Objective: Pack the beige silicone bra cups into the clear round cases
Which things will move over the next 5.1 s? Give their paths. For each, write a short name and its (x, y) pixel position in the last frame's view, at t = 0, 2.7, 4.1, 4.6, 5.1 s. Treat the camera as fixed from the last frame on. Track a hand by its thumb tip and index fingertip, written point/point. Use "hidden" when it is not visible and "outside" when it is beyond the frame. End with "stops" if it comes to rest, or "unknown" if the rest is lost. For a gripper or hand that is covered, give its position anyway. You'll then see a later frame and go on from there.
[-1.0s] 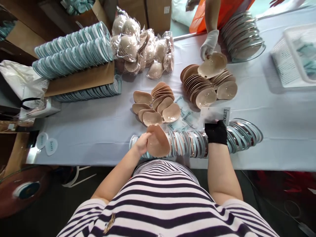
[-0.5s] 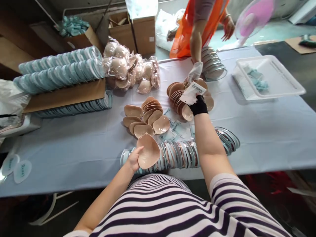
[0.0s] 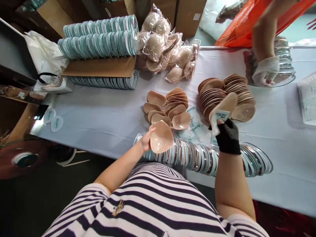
beige silicone bra cup: (161, 137) (70, 150) hidden (111, 131) (124, 133)
beige silicone bra cup: (225, 108) (65, 151) hidden (109, 130) (123, 132)
bra cup pair in clear bag with handwriting: hidden (7, 90) outside outside (71, 119)
left hand: (156, 129)/(162, 128) (59, 144)/(74, 141) (6, 70)/(10, 67) (19, 85)/(26, 80) (78, 128)/(79, 125)
right hand: (213, 123)/(211, 121) (64, 150)/(73, 149) unknown

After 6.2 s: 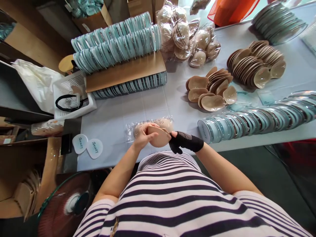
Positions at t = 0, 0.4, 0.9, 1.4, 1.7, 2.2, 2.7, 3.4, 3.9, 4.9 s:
beige silicone bra cup: (159, 136) (159, 145) (157, 138) (142, 145) (143, 126) (149, 124) (153, 143) (150, 149) stops
beige silicone bra cup: (160, 134) (160, 143) (159, 135) (170, 126) (165, 133) (158, 143) (163, 144) (170, 146) (169, 145) (164, 133)
left hand: (159, 134)/(155, 132) (156, 142)/(152, 140) (151, 135)/(147, 137) (142, 123)/(144, 129) (139, 123)/(141, 125) (137, 121)/(148, 122) (160, 131)/(159, 134) (161, 139)/(161, 143) (161, 139)/(162, 143) (158, 139)/(159, 141)
right hand: (169, 131)/(167, 146) (163, 139)/(164, 144) (167, 126)/(164, 129) (175, 122)/(171, 123) (168, 129)/(166, 130) (157, 136)/(158, 139) unknown

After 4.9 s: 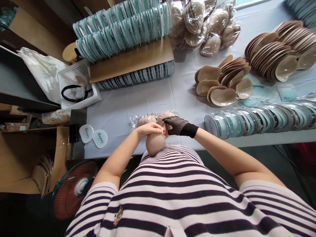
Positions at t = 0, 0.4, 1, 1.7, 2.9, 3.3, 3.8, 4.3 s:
beige silicone bra cup: (155, 144) (158, 113) (171, 118) (163, 118) (162, 119) (162, 119) (163, 121) (160, 124)
beige silicone bra cup: (168, 128) (166, 130) (168, 137) (170, 138) (173, 136) (173, 137) (172, 138) (170, 137)
left hand: (163, 133)/(163, 136) (163, 128)/(164, 126) (136, 117)/(152, 119) (163, 124)/(165, 122) (163, 123)/(163, 116) (163, 124)/(163, 118) (164, 125)/(161, 119) (165, 128)/(163, 125)

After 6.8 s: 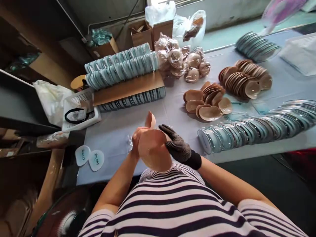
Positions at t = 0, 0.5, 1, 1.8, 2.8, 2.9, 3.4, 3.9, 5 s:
beige silicone bra cup: (150, 121) (148, 118) (158, 144) (174, 155) (166, 155) (166, 156) (156, 160) (155, 165) (156, 169)
beige silicone bra cup: (155, 150) (158, 140) (174, 153) (191, 156) (192, 161) (192, 161) (192, 158) (188, 165) (186, 164)
left hand: (147, 129)/(146, 131) (150, 131)/(152, 131) (153, 153)/(159, 146) (166, 151)/(168, 148) (175, 154)/(177, 154) (174, 155)/(175, 156) (167, 150)/(171, 154) (166, 156)/(165, 159) (168, 158)/(163, 160)
right hand: (162, 143)/(158, 129) (152, 148)/(156, 128) (165, 140)/(164, 142) (197, 156)/(191, 149) (184, 156)/(182, 156) (183, 156)/(182, 157) (173, 146)/(172, 149) (172, 151)/(171, 154) (169, 152)/(170, 154)

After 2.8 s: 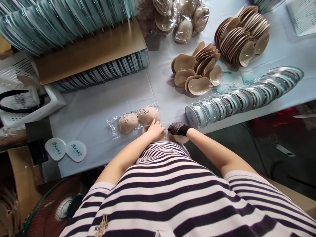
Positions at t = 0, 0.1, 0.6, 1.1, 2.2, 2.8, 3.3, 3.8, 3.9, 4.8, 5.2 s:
beige silicone bra cup: (154, 134) (154, 135) (144, 146) (143, 152) (145, 156) (145, 156) (145, 156) (141, 150) (139, 150) (156, 128) (156, 128)
beige silicone bra cup: (179, 137) (179, 137) (182, 142) (179, 151) (177, 150) (176, 151) (180, 154) (152, 133) (154, 126) (175, 119) (175, 119)
left hand: (163, 133)/(165, 132) (162, 134)/(163, 135) (154, 137)/(159, 139) (153, 144)/(153, 147) (156, 147)/(151, 149) (156, 147)/(150, 149) (157, 148)/(153, 151) (152, 138)/(152, 144) (148, 137)/(147, 143) (129, 123)/(128, 117) (125, 124)/(118, 118)
right hand: (172, 133)/(169, 133) (171, 134)/(169, 134) (161, 130)/(160, 132) (160, 137)/(160, 139) (157, 139)/(158, 139) (157, 138)/(158, 139) (158, 144)/(158, 145) (167, 122)/(163, 124) (161, 127)/(153, 134) (183, 121)/(183, 126) (161, 108)/(162, 106)

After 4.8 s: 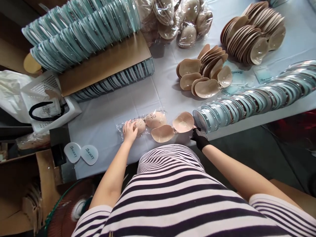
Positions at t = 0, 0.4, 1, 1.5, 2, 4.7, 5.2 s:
bra cup pair in clear bag with handwriting: (145, 123) (146, 123) (141, 118) (146, 127) (125, 110) (115, 121) (143, 138)
left hand: (136, 128)/(136, 123) (132, 129)/(126, 124) (136, 126)/(124, 117) (129, 122)/(138, 119) (125, 119)/(126, 115) (81, 115)/(95, 109) unknown
right hand: (190, 125)/(191, 131) (167, 113)/(168, 111) (148, 108)/(149, 111) (144, 152)/(147, 154) (151, 117)/(146, 116) (137, 133)/(134, 123) (121, 110)/(126, 114)

